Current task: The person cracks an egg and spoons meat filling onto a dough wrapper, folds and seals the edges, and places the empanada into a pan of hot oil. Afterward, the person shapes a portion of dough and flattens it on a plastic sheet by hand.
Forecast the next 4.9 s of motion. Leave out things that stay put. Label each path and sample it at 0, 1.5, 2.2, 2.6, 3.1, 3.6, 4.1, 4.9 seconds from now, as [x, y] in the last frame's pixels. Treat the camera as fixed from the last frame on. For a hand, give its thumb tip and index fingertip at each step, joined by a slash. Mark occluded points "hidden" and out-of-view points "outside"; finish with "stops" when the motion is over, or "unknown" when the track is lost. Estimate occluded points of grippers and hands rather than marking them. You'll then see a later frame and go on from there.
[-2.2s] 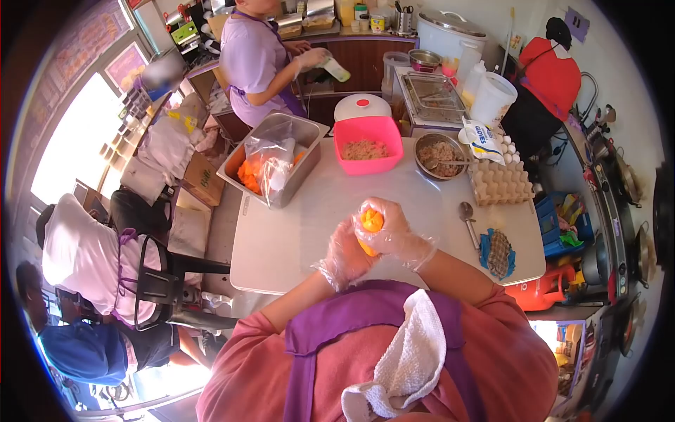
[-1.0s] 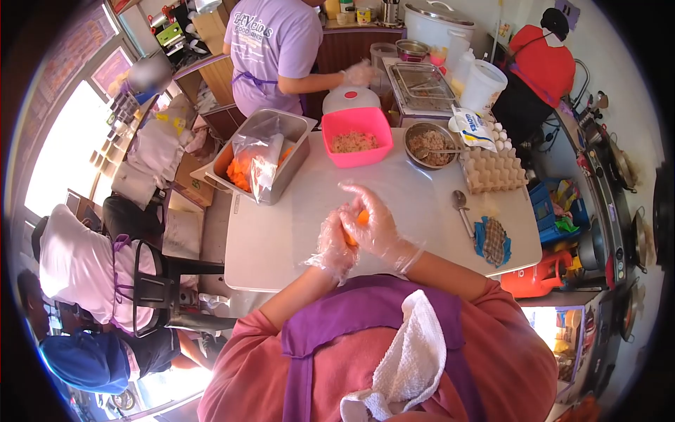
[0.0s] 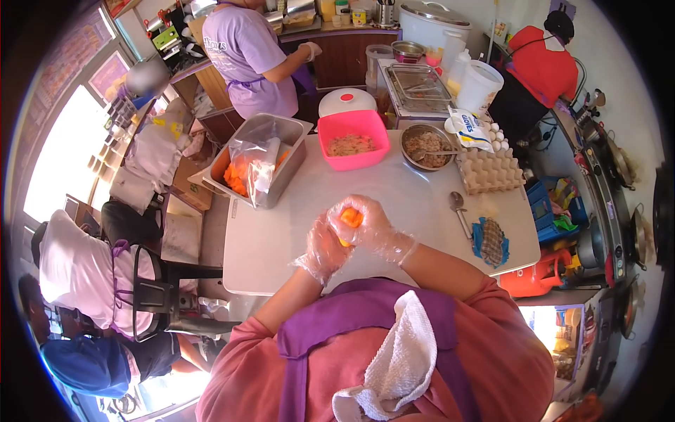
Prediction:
left hand: [326, 209]/[350, 204] [330, 203]/[340, 198] [317, 195]/[352, 190] [328, 201]/[345, 198] [317, 191]/[337, 188] [310, 208]/[348, 200] [334, 230]/[330, 220] [382, 231]/[376, 213]
right hand: [333, 225]/[336, 217] [337, 214]/[332, 189] [354, 202]/[353, 207] [325, 213]/[323, 207] [329, 224]/[325, 203] [335, 224]/[335, 201] [352, 230]/[355, 220] [346, 229]/[341, 219]

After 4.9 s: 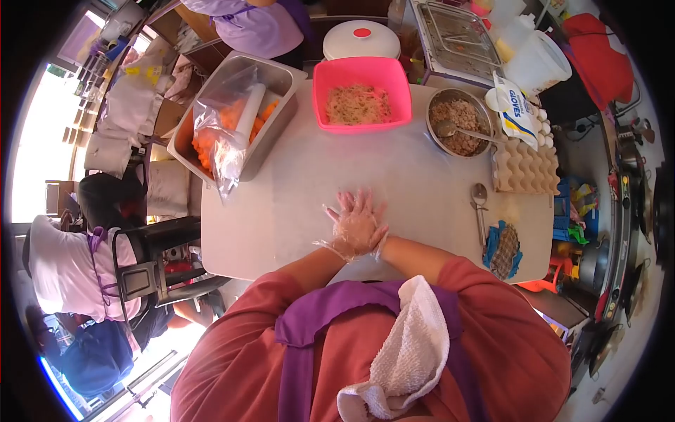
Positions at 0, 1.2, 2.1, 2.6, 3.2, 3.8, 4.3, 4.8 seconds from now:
clear plastic sheet: [227, 132] [194, 145] [275, 258] [388, 265] [400, 248] [348, 229] [359, 220] [359, 220]
left hand: [385, 228]/[382, 202] [171, 166]/[181, 164] [243, 306]/[246, 290] [408, 317]/[400, 290] [309, 225]/[319, 216] [289, 231]/[282, 204] [281, 187]/[260, 161] [344, 269]/[340, 239]
right hand: [341, 220]/[336, 203] [334, 223]/[332, 198] [279, 232]/[311, 163] [388, 293]/[415, 263] [446, 272]/[440, 256] [358, 278]/[355, 256] [384, 250]/[395, 225] [383, 262]/[390, 237]

